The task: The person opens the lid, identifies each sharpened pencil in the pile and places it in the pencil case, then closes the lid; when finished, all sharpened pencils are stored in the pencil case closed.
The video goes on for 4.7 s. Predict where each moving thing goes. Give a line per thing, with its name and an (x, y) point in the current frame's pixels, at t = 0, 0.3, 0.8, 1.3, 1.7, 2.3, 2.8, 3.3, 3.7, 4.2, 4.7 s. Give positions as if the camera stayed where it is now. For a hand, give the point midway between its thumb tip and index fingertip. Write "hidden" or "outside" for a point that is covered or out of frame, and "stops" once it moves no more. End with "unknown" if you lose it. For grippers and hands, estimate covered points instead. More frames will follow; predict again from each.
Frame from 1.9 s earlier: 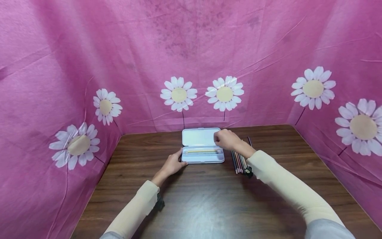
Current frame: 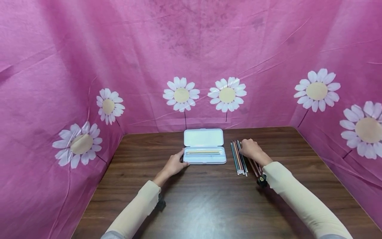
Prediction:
blue-green pencils: (242, 159) (243, 159) (243, 159) (245, 157) (236, 146) (220, 144) (209, 143) (203, 146) (200, 148) (200, 151) (203, 151)
right hand: (249, 151) (249, 152) (250, 154) (248, 153) (242, 148) (226, 145) (216, 145) (209, 147) (207, 149) stops

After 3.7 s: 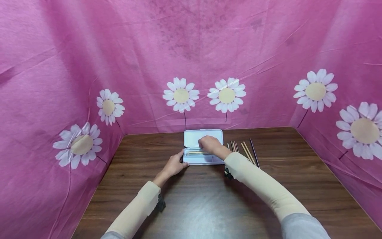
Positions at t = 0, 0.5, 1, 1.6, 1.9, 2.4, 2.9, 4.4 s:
yellow and orange pencils: (239, 161) (239, 161) (239, 161) (239, 161) (239, 161) (239, 161) (239, 160) (235, 148)
right hand: (207, 149) (206, 151) (207, 151) (226, 144) (237, 149) (244, 154) (243, 153) (238, 149)

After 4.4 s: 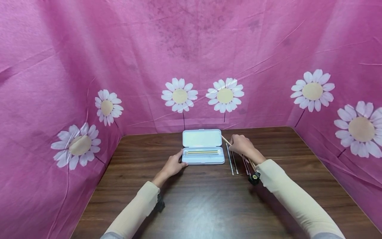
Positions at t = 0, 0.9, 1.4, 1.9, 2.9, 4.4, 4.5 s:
yellow and orange pencils: (234, 147) (207, 144) (200, 148) (199, 151) stops
right hand: (237, 149) (214, 145) (206, 146) (206, 148) (215, 143) (240, 157) (240, 157)

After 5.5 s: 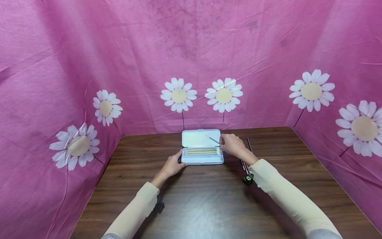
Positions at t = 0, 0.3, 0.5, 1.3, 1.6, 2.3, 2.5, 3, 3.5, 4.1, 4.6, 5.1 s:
white pencil case lid: (201, 138) (201, 138) (201, 138) (201, 138) (201, 138) (201, 138) (201, 138) (201, 138) (200, 139) (202, 148) (203, 153) (202, 153)
teal green pencils: (223, 145) (213, 144) (209, 144) (199, 150) (198, 152) (200, 151) (200, 151) (200, 151) (200, 151) (200, 151) hidden hidden
right hand: (227, 146) (218, 145) (213, 145) (204, 151) (204, 153) (205, 135) (205, 130) (203, 132) (200, 132) (197, 150) (199, 161) (199, 162)

